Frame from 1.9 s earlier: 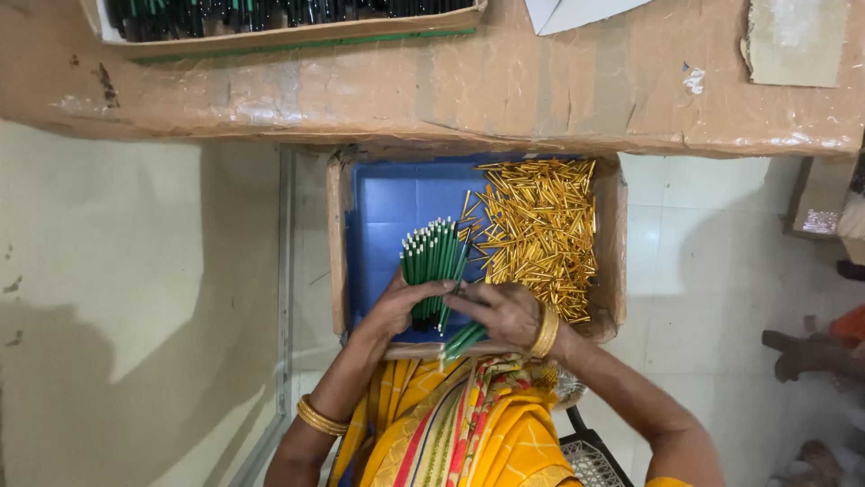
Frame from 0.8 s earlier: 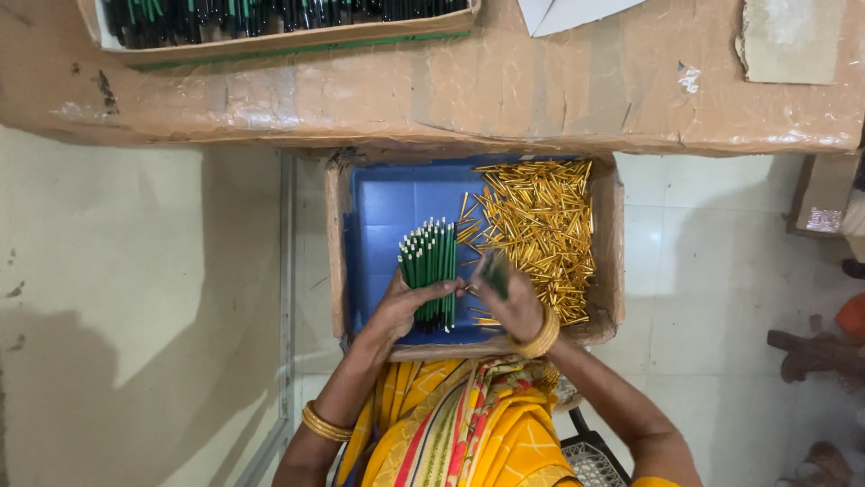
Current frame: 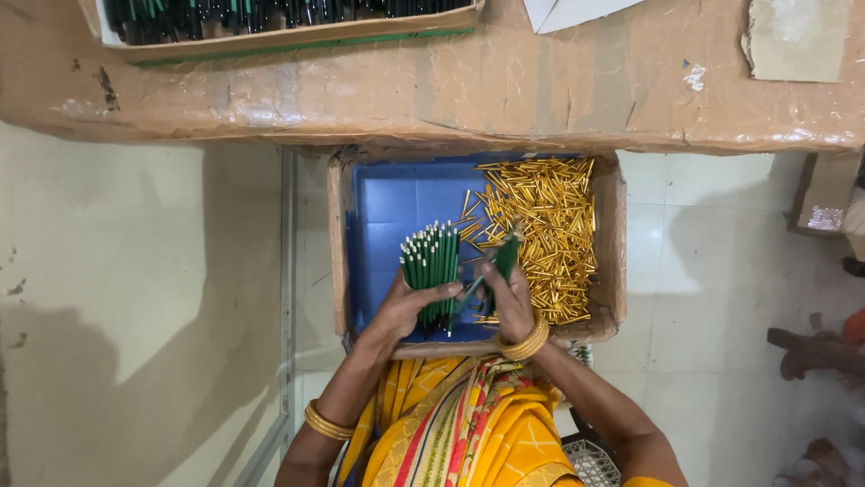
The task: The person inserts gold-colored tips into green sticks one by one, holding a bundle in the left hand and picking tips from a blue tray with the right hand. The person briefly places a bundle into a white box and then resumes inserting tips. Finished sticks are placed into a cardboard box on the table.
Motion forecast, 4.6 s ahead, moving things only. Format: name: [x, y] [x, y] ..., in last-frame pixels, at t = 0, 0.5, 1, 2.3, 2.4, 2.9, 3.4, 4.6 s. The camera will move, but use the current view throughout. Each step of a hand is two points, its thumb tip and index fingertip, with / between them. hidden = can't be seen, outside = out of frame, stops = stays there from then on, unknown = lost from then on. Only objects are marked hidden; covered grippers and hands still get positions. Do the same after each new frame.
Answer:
bundle of green sticks: [431, 273] [427, 269] [453, 274] [453, 279] [451, 282] [447, 284] [448, 284] [425, 281]
right hand: [487, 263]/[483, 267] [461, 332]/[453, 302] [469, 272]/[479, 283] [456, 286]/[463, 292] [454, 283]/[459, 271] [454, 299]/[454, 289] [458, 292]/[457, 296] [454, 321]/[447, 300]

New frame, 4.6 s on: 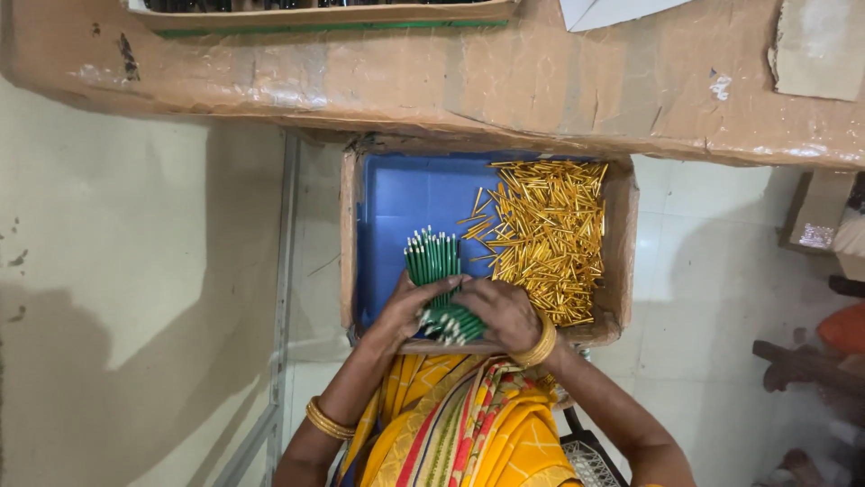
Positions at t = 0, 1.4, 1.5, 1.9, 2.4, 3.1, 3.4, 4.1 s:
bundle of green sticks: [435, 276] [428, 275] [427, 275] [455, 277] [427, 277] [424, 279] [425, 280] [450, 280]
left hand: [454, 281]/[456, 268] [450, 280]/[449, 266] [448, 280]/[452, 266] [459, 288]/[452, 275] [448, 281]/[455, 272] [441, 298]/[449, 278] [450, 292]/[463, 264] [445, 283]/[455, 274]
right hand: [461, 318]/[457, 297] [462, 334]/[455, 303] [458, 307]/[466, 294] [464, 284]/[465, 286] [461, 317]/[457, 299] [453, 309]/[458, 286] [464, 295]/[465, 278] [453, 298]/[452, 282]

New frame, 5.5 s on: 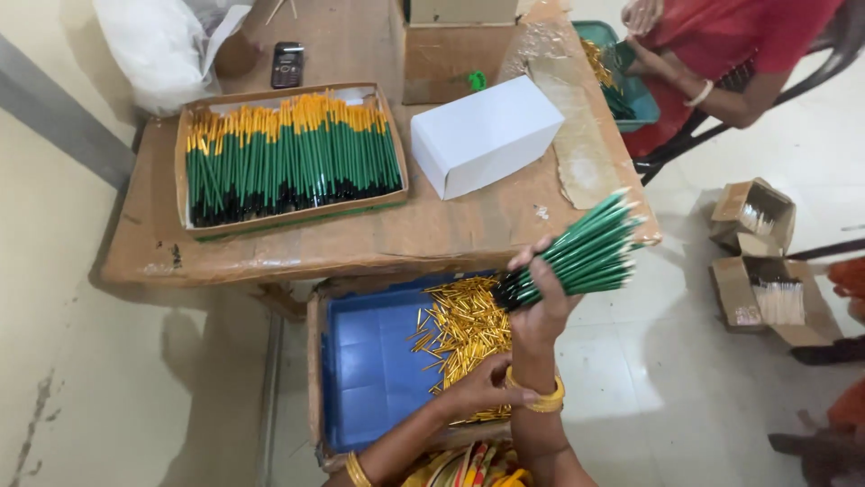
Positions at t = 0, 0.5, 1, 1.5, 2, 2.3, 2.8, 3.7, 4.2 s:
bundle of green sticks: [570, 260] [552, 221] [460, 204] [460, 209] [481, 245] [525, 193] [523, 196] [534, 111] [496, 91]
white cardboard box: [487, 134] [487, 134] [487, 134] [487, 134] [487, 134] [487, 134] [492, 127] [361, 79] [349, 82]
left hand: [530, 400]/[542, 368] [536, 361]/[522, 305] [484, 215]/[472, 179] [481, 213]/[463, 162] [490, 235]/[509, 221] [483, 168]/[427, 109] [475, 177]/[441, 124] [332, 135]/[351, 113] [326, 137]/[340, 126]
right hand: [537, 263]/[562, 237] [505, 218]/[530, 197] [451, 230]/[453, 204] [435, 243]/[436, 212] [455, 308]/[455, 297] [509, 184]/[522, 180] [502, 191]/[516, 189] [535, 90]/[551, 88] [489, 68]/[503, 71]

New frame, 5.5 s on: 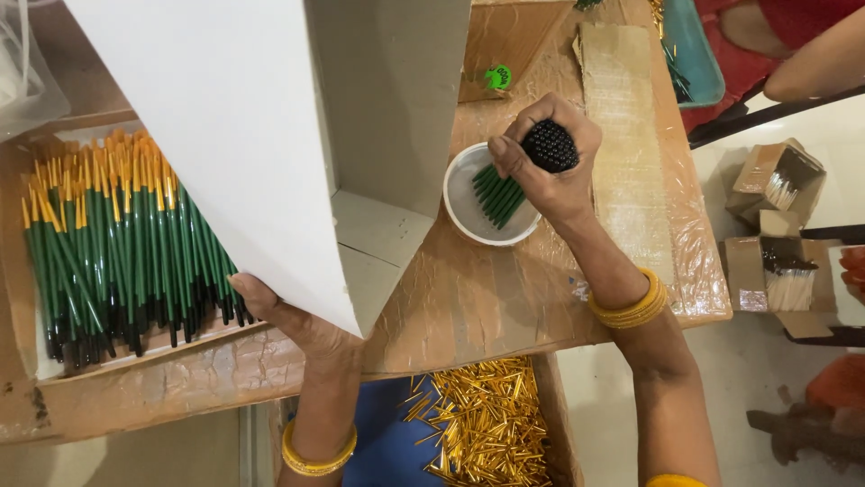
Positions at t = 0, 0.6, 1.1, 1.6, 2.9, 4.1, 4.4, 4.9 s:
bundle of green sticks: [524, 169] [754, 180] [716, 214] [728, 219] outside outside outside outside
white cardboard box: [291, 135] [481, 141] [472, 181] stops
left hand: [238, 283]/[272, 219] [466, 277]/[396, 193] [608, 359]/[611, 302] [658, 366]/[642, 293] outside outside outside outside
right hand: [498, 137]/[522, 142] [779, 119]/[794, 139] [704, 173]/[725, 180] [732, 173]/[746, 185] outside outside/[403, 481] [424, 466]/[410, 458] [431, 463]/[426, 460]

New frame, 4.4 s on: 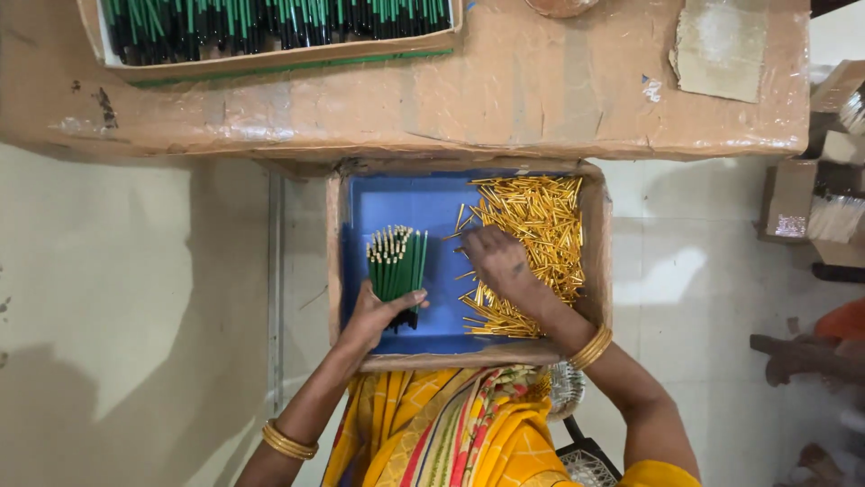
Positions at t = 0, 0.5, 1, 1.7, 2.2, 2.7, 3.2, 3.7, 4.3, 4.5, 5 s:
bundle of green sticks: [397, 273] [402, 272] [412, 276] [399, 288] [396, 280] [398, 279] [384, 289] [384, 280] [408, 297] [390, 294] [389, 283]
green stick with gold tip: hidden [458, 259] [476, 270] [417, 247] stops
green stick with gold tip: hidden hidden hidden hidden hidden hidden hidden [434, 274] [439, 288] stops
left hand: [421, 295]/[418, 287] [434, 289]/[431, 284] [448, 298]/[445, 292] [424, 309]/[416, 299] [423, 300]/[423, 286] [432, 298]/[429, 292] [411, 305]/[405, 303] [419, 297]/[419, 290] [410, 306]/[404, 291] [415, 313]/[407, 310] [418, 302]/[416, 290]
right hand: [478, 250]/[467, 239] [498, 230]/[491, 230] [496, 242]/[497, 244] [468, 248]/[460, 236] [481, 235]/[477, 235] [475, 243]/[477, 246] [465, 229]/[456, 211] [470, 235]/[464, 233] [470, 248]/[463, 247] [487, 227]/[480, 223] [470, 227]/[472, 225]

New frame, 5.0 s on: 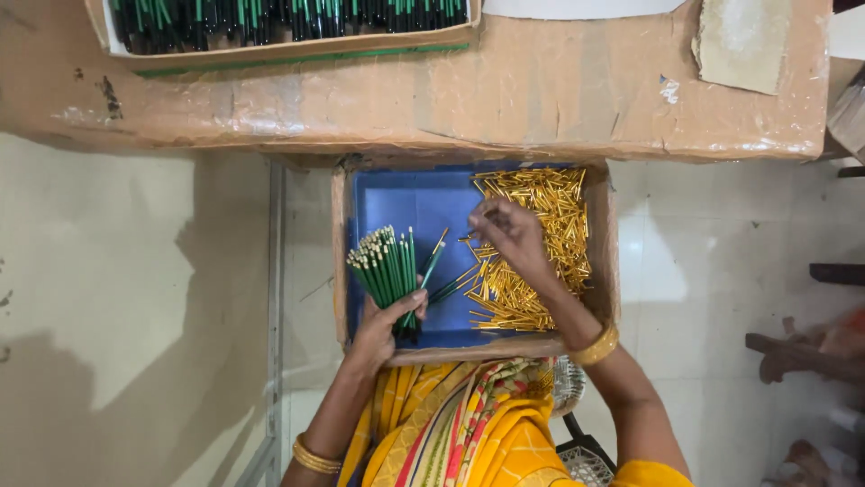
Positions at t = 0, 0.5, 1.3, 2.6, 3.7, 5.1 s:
bundle of green sticks: [391, 276] [396, 279] [395, 286] [395, 289] [411, 276] [395, 276]
green stick with gold tip: [430, 271] [447, 277] hidden hidden hidden hidden
left hand: [421, 296]/[419, 283] [430, 299]/[429, 291] [417, 299]/[407, 287] [419, 308]/[406, 300] [444, 295]/[443, 290] [425, 292]/[425, 286]
right hand: [475, 218]/[476, 216] [479, 237]/[479, 241] [473, 241]/[464, 232] [478, 200]/[479, 185] [491, 238]/[484, 244] [479, 231]/[475, 232]

